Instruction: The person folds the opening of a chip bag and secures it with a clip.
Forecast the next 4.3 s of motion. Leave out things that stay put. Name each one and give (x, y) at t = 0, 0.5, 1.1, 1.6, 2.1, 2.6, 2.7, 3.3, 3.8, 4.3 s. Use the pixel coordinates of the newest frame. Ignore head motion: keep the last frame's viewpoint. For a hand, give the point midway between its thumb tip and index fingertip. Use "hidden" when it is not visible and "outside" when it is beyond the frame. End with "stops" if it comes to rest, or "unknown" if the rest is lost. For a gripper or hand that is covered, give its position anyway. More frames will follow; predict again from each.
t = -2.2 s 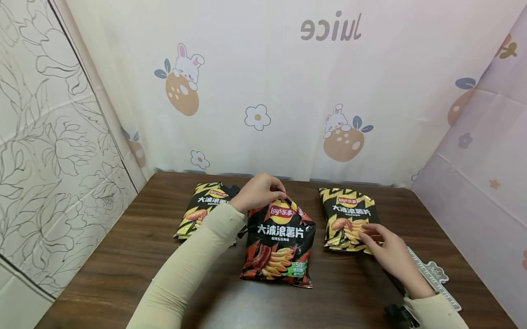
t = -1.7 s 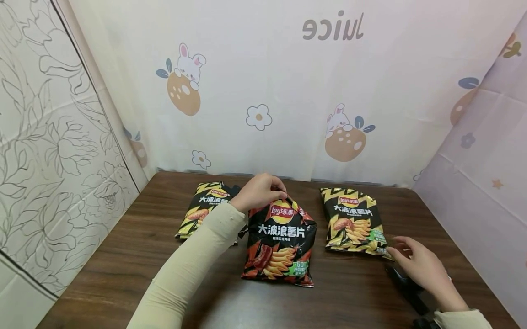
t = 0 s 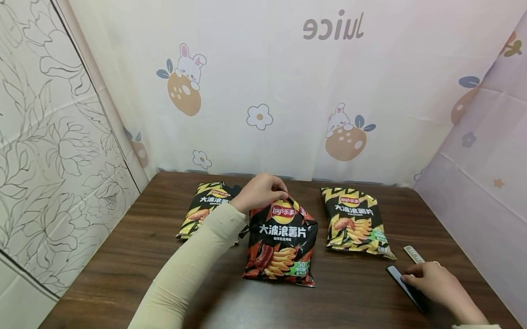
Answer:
black bag clip: (408, 288) (408, 288) (404, 289) (404, 284) (377, 256) (352, 232) (348, 227) (325, 204) (314, 203) (310, 204)
right hand: (412, 279) (416, 286) (410, 279) (412, 271) (391, 246) (367, 223) (362, 218) (339, 199) (328, 199) (324, 203)

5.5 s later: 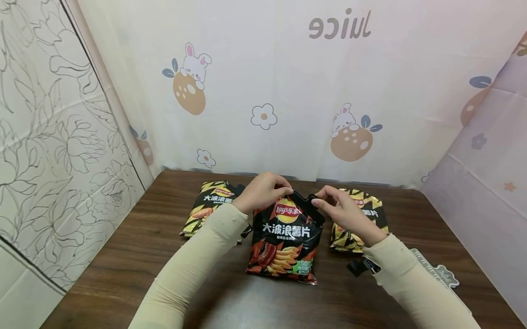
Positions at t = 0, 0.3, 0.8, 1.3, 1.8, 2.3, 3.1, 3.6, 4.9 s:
red and black chip bag: (286, 238) (286, 237) (286, 237) (287, 235) (286, 232) (287, 230) (287, 229) (287, 230) (286, 225)
left hand: (300, 193) (301, 193) (300, 191) (286, 179) (272, 191) (279, 218) (278, 224) (279, 226) (278, 221)
right hand: (321, 202) (321, 204) (319, 202) (320, 201) (320, 198) (321, 196) (323, 193) (330, 208) (316, 224)

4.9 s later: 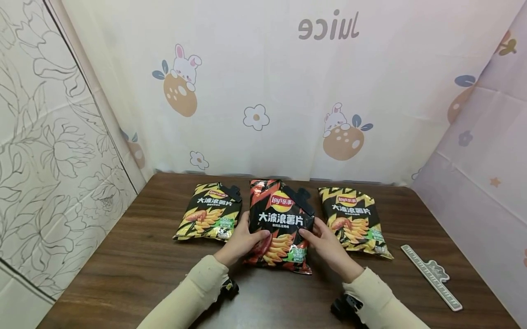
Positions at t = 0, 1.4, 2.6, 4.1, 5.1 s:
red and black chip bag: (280, 225) (280, 210) stops
black bag clip: (299, 198) (296, 188) (293, 196) stops
left hand: (272, 222) (267, 210) (266, 209) (332, 209) (343, 219)
right hand: (310, 223) (308, 208) (311, 210) (383, 196) (385, 206)

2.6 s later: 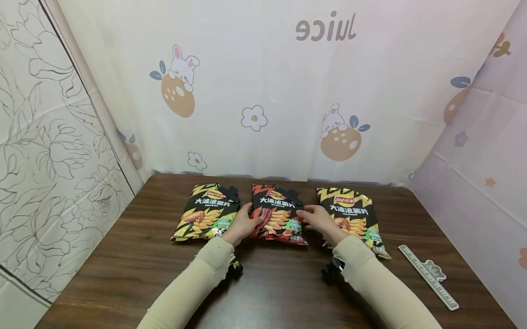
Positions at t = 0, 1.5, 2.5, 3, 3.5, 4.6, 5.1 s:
yellow and black chip bag: (348, 219) (348, 219) (348, 219) (347, 219) (349, 219) (348, 226) (344, 230)
left hand: (264, 210) (330, 210) (340, 219) (341, 222) (341, 222) (337, 229) (328, 229)
right hand: (309, 210) (381, 196) (382, 206) (381, 207) (385, 206) unknown

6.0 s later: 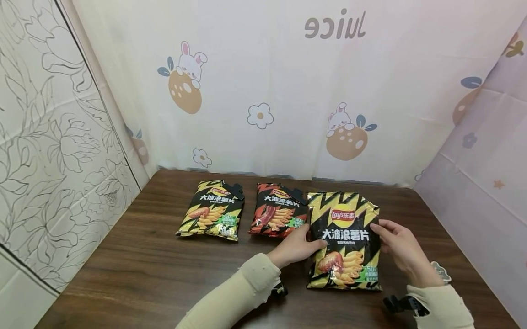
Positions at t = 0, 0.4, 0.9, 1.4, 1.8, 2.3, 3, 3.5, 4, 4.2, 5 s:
yellow and black chip bag: (343, 240) (334, 242) (322, 241) (311, 238) (303, 237) (293, 237) (287, 237) stops
left hand: (328, 234) (319, 235) (309, 232) (296, 227) (287, 225) (278, 227) (272, 227) (271, 226) (271, 224) (264, 212) (274, 195)
right hand: (377, 226) (368, 227) (357, 225) (346, 223) (338, 222) (330, 221) (330, 210) (326, 209) stops

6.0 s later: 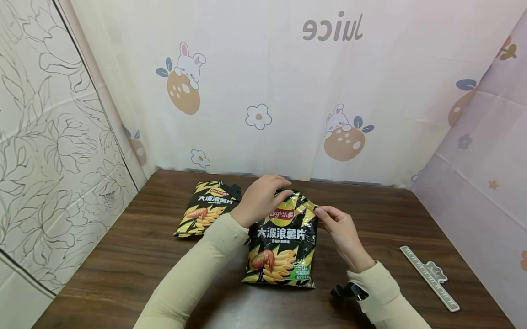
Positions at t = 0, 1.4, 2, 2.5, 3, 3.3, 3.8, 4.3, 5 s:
left hand: (300, 189) (302, 193) (303, 193) (300, 192) (299, 193) (300, 195) (304, 196) (303, 199) (302, 202)

